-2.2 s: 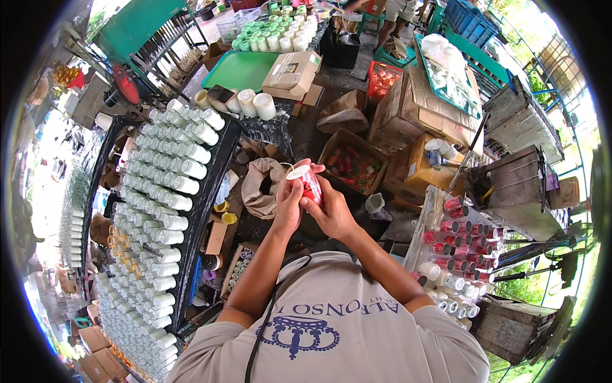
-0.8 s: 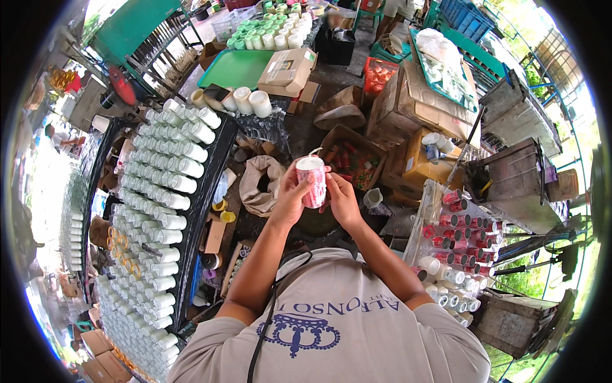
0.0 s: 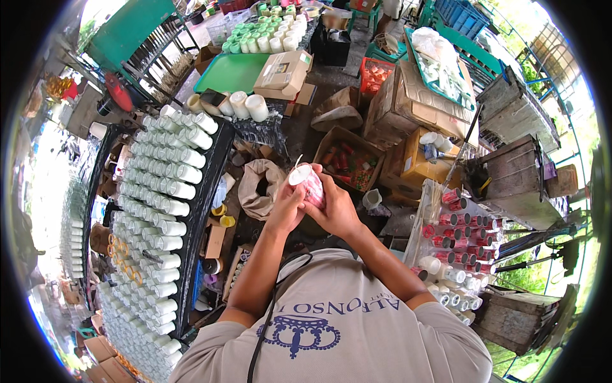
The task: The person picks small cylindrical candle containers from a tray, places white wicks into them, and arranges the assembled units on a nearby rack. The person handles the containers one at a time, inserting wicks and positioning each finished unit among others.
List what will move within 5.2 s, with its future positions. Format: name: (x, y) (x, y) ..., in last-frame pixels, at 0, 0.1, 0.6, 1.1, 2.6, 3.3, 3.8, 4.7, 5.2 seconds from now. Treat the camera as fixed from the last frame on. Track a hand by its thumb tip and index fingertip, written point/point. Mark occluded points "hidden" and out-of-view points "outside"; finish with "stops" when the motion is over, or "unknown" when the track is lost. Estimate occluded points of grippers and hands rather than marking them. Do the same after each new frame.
red and white cylindrical candle with wick: (306, 183) (305, 185) (299, 184) (285, 185) (299, 193) (319, 189) (307, 191) (299, 186) (304, 184)
left hand: (301, 184)/(308, 165) (302, 186)/(310, 166) (290, 187)/(304, 166) (305, 196)/(295, 176) (308, 203)/(303, 181) (333, 197)/(328, 184) (324, 197)/(315, 184) (314, 186)/(299, 173) (304, 185)/(302, 171)
right hand: (301, 204)/(315, 178) (303, 203)/(314, 175) (302, 199)/(312, 175) (292, 205)/(308, 187) (303, 207)/(312, 186) (319, 202)/(329, 188) (310, 203)/(319, 190) (307, 203)/(306, 183) (308, 201)/(317, 182)

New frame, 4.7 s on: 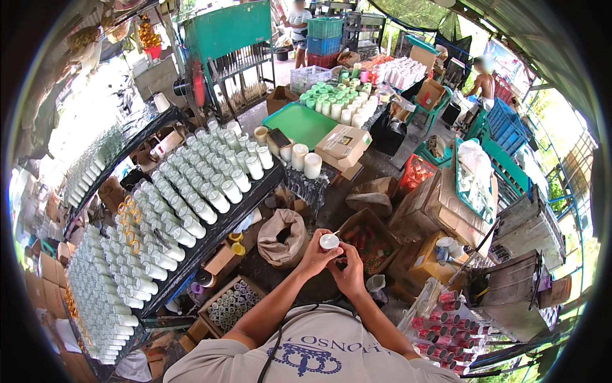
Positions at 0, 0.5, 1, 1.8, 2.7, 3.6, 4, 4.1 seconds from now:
red and white cylindrical candle with wick: (330, 244) (334, 244) (338, 247) (336, 237) (320, 240) (315, 235) (319, 236) (321, 238)
left hand: (342, 248)/(333, 234) (334, 245)/(336, 233) (341, 251)/(341, 234) (342, 241)/(334, 224) (332, 245)/(321, 229) (326, 236)/(311, 224) (328, 242)/(317, 226) (331, 246)/(320, 228)
right hand: (331, 260)/(337, 243) (331, 259)/(344, 246) (327, 262)/(339, 251) (335, 251)/(337, 244) (318, 257)/(325, 246) (322, 249)/(323, 240) (321, 253)/(325, 239) (319, 255)/(325, 239)

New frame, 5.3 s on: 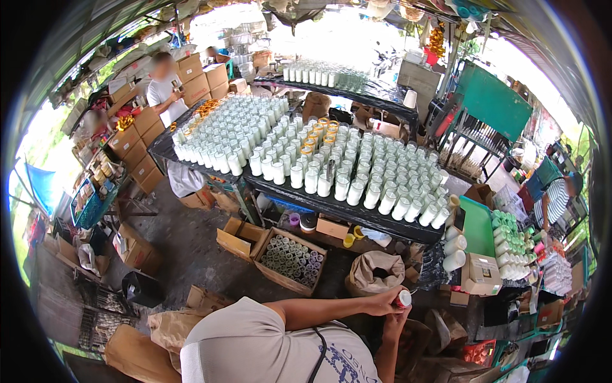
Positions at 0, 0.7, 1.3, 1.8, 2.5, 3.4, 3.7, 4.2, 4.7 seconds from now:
red and white cylindrical candle with wick: (403, 300) (401, 297) (399, 296) (397, 296) (387, 297) (393, 303) (393, 306) (394, 310) (395, 312)
left hand: (402, 312)/(409, 295) (402, 307)/(404, 287) (402, 305)/(405, 288) (397, 305)/(402, 288) (390, 309)/(395, 294) (392, 315)/(401, 304) (394, 317)/(403, 307) (395, 321)/(401, 312) (396, 323)/(404, 313)
right hand: (391, 307)/(402, 296) (388, 305)/(402, 297) (388, 304)/(398, 302) (385, 303)/(400, 295) (376, 300)/(393, 294) (381, 303)/(398, 305) (383, 305)/(398, 308) (382, 308)/(397, 311) (383, 312)/(399, 314)

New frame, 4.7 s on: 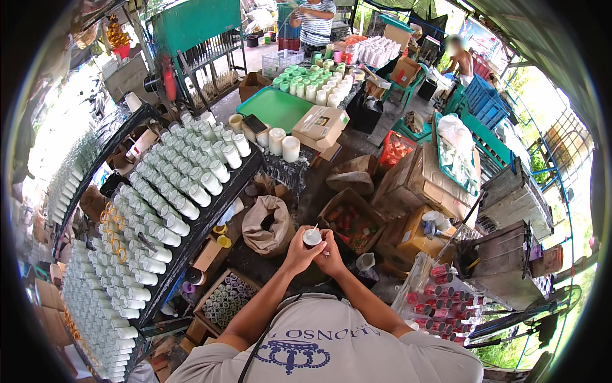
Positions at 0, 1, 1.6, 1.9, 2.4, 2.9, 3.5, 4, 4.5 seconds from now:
red and white cylindrical candle with wick: (312, 239) (313, 242) (304, 235) (305, 232) (300, 230) stops
left hand: (324, 243)/(316, 231) (323, 247)/(318, 234) (315, 238)/(307, 227) (316, 233)/(307, 226) (313, 227)/(302, 222) stops

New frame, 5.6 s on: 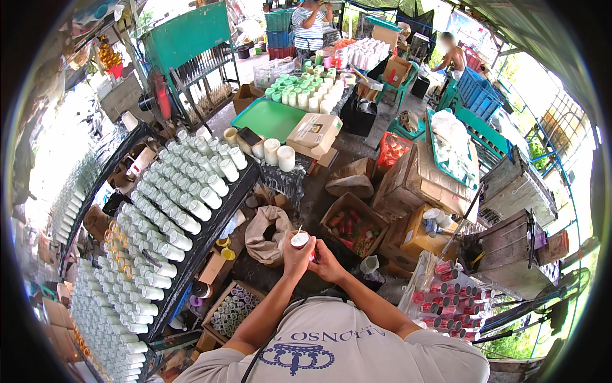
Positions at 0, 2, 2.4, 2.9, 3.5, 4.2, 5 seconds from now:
red and white cylindrical candle with wick: (301, 244) (307, 240) (313, 243) (311, 238) (315, 239) (309, 240) (309, 244)
left hand: (313, 238)/(305, 235) (318, 239)/(311, 229) (318, 240)/(315, 230) (320, 240)/(311, 223) (326, 243)/(320, 230) (322, 240)/(316, 233) (321, 243)/(316, 238)
right hand: (302, 263)/(306, 244) (306, 257)/(310, 241) (307, 256)/(315, 242) (307, 253)/(315, 234) (312, 253)/(323, 234) (310, 253)/(319, 234) (312, 256)/(317, 239)

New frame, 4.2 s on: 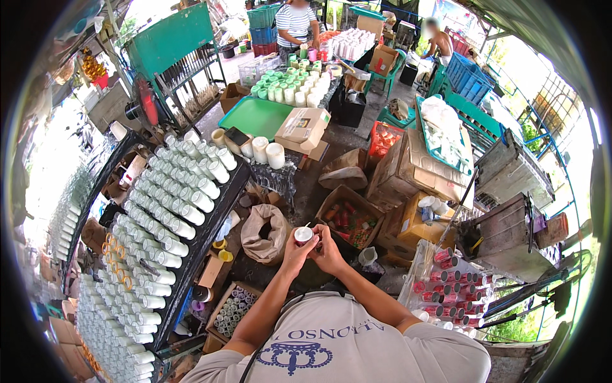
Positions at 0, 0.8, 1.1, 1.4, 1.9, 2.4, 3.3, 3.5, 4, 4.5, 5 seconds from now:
left hand: (316, 237)/(309, 229) (315, 239)/(310, 235) (312, 237)/(308, 234) (309, 237)/(307, 234) (305, 242)/(303, 238) (307, 238)/(303, 235) (324, 241)/(313, 238) (322, 238)/(310, 237) (310, 236)/(299, 236) stops
right hand: (304, 251)/(312, 231) (307, 253)/(311, 236) (308, 252)/(309, 236) (308, 249)/(313, 234) (307, 251)/(310, 239) (306, 249)/(309, 237) (312, 257)/(320, 243) (312, 257)/(319, 245) (304, 259)/(309, 242) stops

